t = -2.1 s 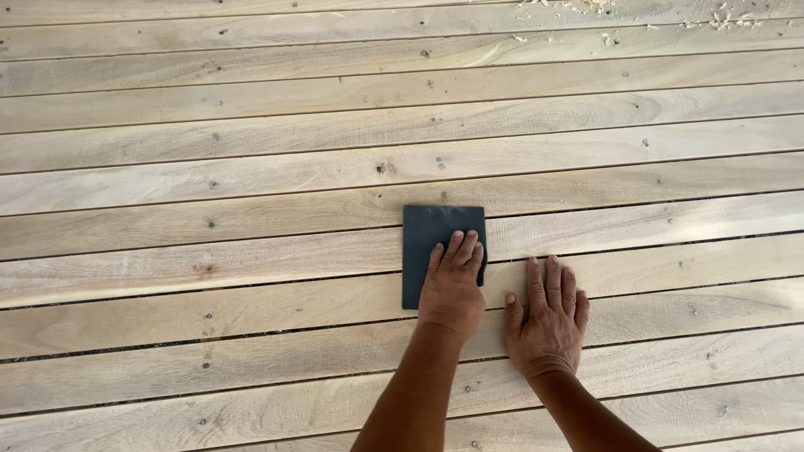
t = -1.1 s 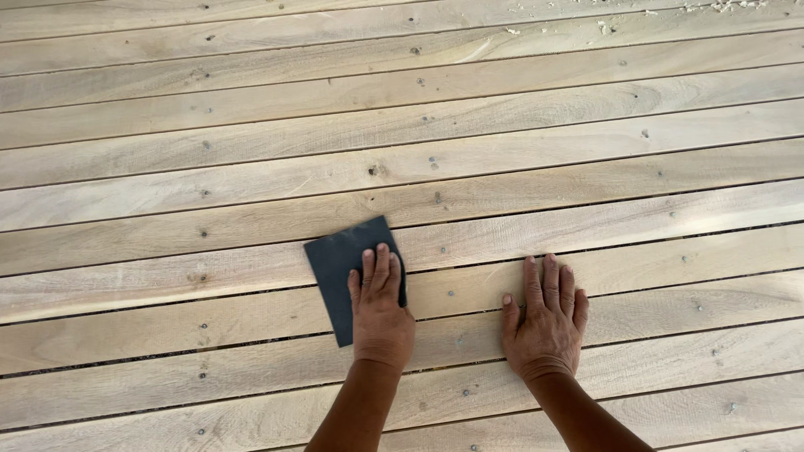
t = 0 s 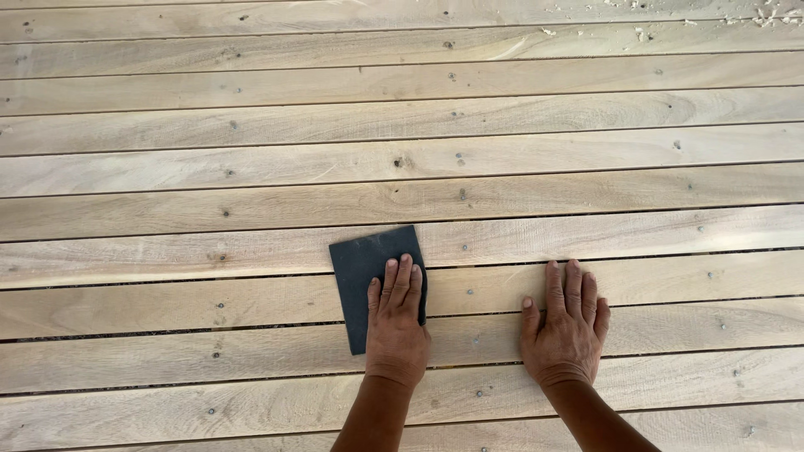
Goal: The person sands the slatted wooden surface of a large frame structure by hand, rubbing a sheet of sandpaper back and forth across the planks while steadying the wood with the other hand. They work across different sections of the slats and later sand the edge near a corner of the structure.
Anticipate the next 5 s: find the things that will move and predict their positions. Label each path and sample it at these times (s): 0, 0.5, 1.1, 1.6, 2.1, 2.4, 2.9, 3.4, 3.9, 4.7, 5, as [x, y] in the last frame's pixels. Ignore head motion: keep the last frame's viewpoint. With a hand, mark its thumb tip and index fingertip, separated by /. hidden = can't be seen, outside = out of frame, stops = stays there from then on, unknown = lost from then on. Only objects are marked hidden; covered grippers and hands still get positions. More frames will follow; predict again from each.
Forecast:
dark gray sandpaper sheet: [379, 288] [368, 303] [358, 336] [337, 326] [330, 281] [348, 317] [293, 294] [366, 301] [445, 282] [325, 259] [516, 243]
left hand: [413, 317]/[415, 267] [401, 335]/[399, 279] [390, 366]/[392, 310] [370, 346]/[371, 294] [374, 297]/[360, 252] [388, 341]/[382, 290] [334, 304]/[333, 266] [392, 329]/[400, 280] [460, 314]/[477, 267] [371, 271]/[358, 225] [538, 270]/[544, 233]
right hand: [529, 297]/[558, 263] [532, 296]/[559, 262] [534, 292]/[561, 257] [533, 292]/[561, 256] [537, 288]/[565, 253] [536, 288]/[564, 254] [537, 290]/[566, 254] [540, 290]/[568, 254] [540, 290]/[568, 257] [527, 299]/[563, 266] [513, 307]/[558, 271]

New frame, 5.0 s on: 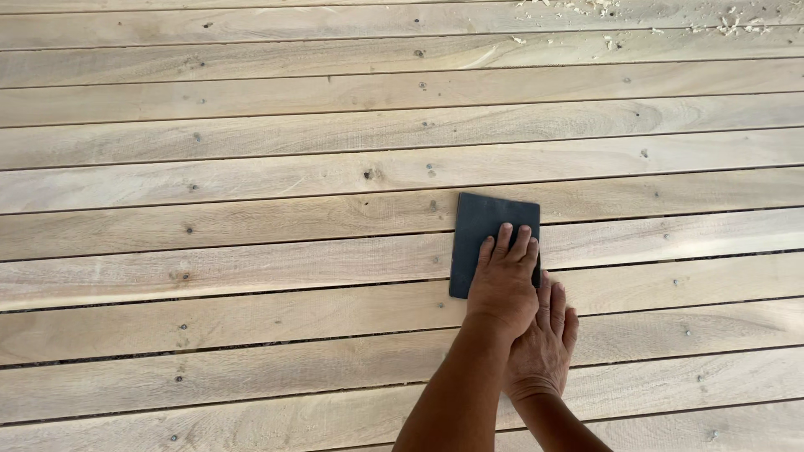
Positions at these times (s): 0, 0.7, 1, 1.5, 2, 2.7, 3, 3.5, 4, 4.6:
dark gray sandpaper sheet: [495, 247] [417, 272] [260, 302] [228, 322] [334, 294] [202, 300] [329, 294] [179, 288] [151, 285] [151, 326]
left hand: [517, 274]/[522, 237] [437, 310]/[451, 263] [313, 301]/[291, 264] [283, 316]/[269, 281] [353, 326]/[367, 278] [245, 302]/[240, 267] [349, 329]/[361, 279] [229, 295]/[208, 253] [202, 273]/[180, 245] [211, 317]/[187, 283]
right hand: [492, 312]/[535, 275] [502, 306]/[537, 270] [505, 301]/[540, 268] [509, 294]/[542, 260] [526, 287]/[557, 253] [415, 296]/[452, 262] [424, 299]/[460, 264] [428, 301]/[466, 268] stops

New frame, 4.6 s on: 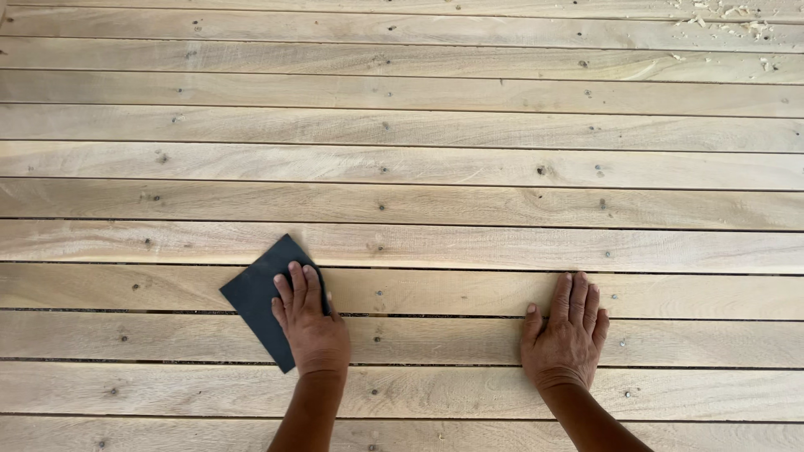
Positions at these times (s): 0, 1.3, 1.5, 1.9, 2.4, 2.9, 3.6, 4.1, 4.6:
dark gray sandpaper sheet: [279, 300] [387, 295] [500, 294] [428, 300] [403, 300] [402, 291] [293, 294] [281, 295] [248, 289]
left hand: [328, 298]/[311, 264] [424, 327]/[426, 276] [529, 333]/[537, 294] [456, 333]/[460, 283] [431, 330]/[438, 280] [412, 326]/[434, 280] [338, 300]/[335, 266] [322, 304]/[321, 267] [300, 290]/[289, 257]
right hand: [535, 305]/[572, 275] [549, 298]/[567, 268] stops

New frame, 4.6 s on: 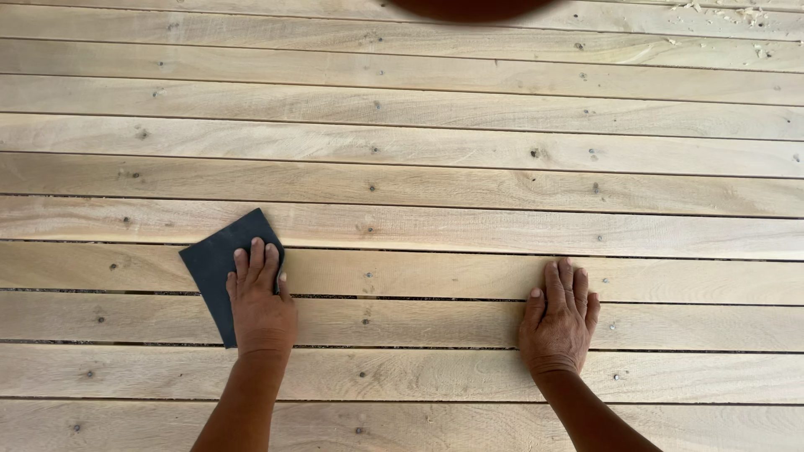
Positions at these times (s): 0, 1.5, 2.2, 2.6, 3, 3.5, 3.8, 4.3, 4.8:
dark gray sandpaper sheet: [235, 275] [352, 262] [286, 276] [469, 275] [481, 274] [416, 277] [452, 266] [491, 264] [340, 256]
left hand: [289, 276]/[277, 243] [365, 297]/[388, 256] [336, 294]/[332, 248] [485, 315]/[503, 276] [499, 310]/[513, 270] [441, 310]/[449, 260] [466, 303]/[488, 267] [521, 294]/[527, 263] [378, 275]/[372, 229]

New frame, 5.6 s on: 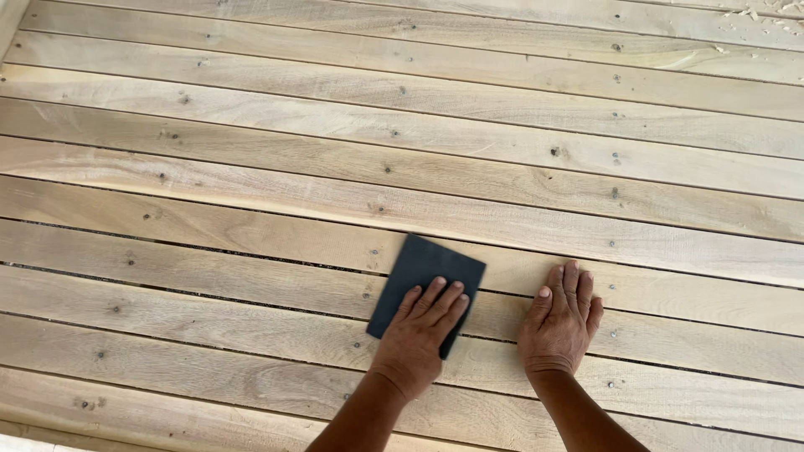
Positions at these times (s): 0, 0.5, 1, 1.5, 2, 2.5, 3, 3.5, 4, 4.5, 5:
dark gray sandpaper sheet: [426, 294] [442, 293] [365, 260] [280, 243] [207, 231] [197, 221] [351, 233] [307, 217] [243, 200] [244, 197] [391, 216]
left hand: [437, 335]/[465, 290] [457, 329]/[471, 284] [398, 273]/[392, 241] [320, 247]/[311, 216] [252, 237]/[249, 205] [231, 228]/[229, 200] [350, 271]/[378, 237] [321, 247]/[332, 204] [280, 219]/[269, 179] [284, 214]/[278, 175] [395, 249]/[423, 217]
right hand: [547, 288]/[560, 266] [537, 289]/[556, 268] [540, 285]/[560, 265] [558, 282]/[590, 256] [428, 260]/[471, 236] [433, 257]/[489, 246] [448, 263]/[490, 249] [444, 264]/[491, 251] [451, 273]/[491, 256] [452, 276]/[491, 259] [452, 282]/[490, 264]

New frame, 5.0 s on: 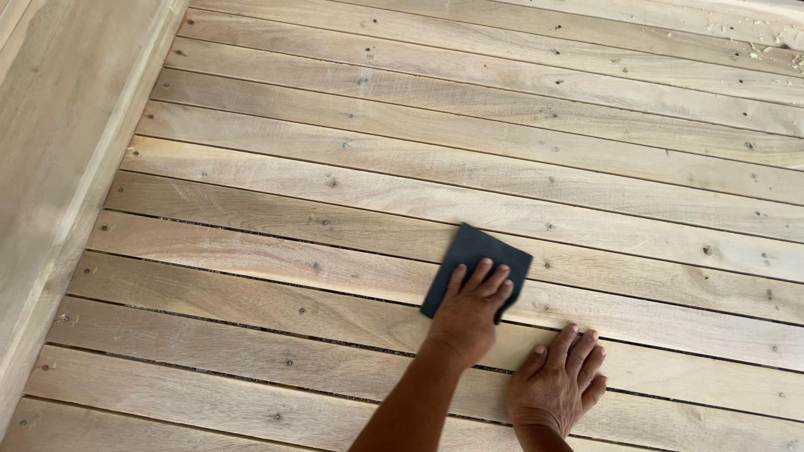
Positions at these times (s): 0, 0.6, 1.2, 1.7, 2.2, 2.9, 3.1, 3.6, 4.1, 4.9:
dark gray sandpaper sheet: [476, 276] [419, 274] [376, 279] [299, 259] [204, 243] [215, 223] [226, 289] [231, 241] [251, 223] [215, 278]
left hand: [483, 311]/[510, 279] [424, 314]/[449, 276] [384, 318]/[408, 282] [329, 287]/[327, 241] [249, 250]/[236, 216] [253, 239]/[247, 208] [262, 306]/[258, 268] [274, 255]/[263, 221] [285, 246]/[281, 207] [249, 299]/[250, 258]
right hand: [541, 346]/[576, 328] [548, 344]/[583, 328] [573, 349]/[608, 331] [495, 315]/[548, 308] [444, 307]/[490, 292] [446, 312]/[492, 295] [446, 314]/[492, 296] [446, 311]/[493, 294] [443, 312]/[489, 295] [442, 316]/[489, 300]

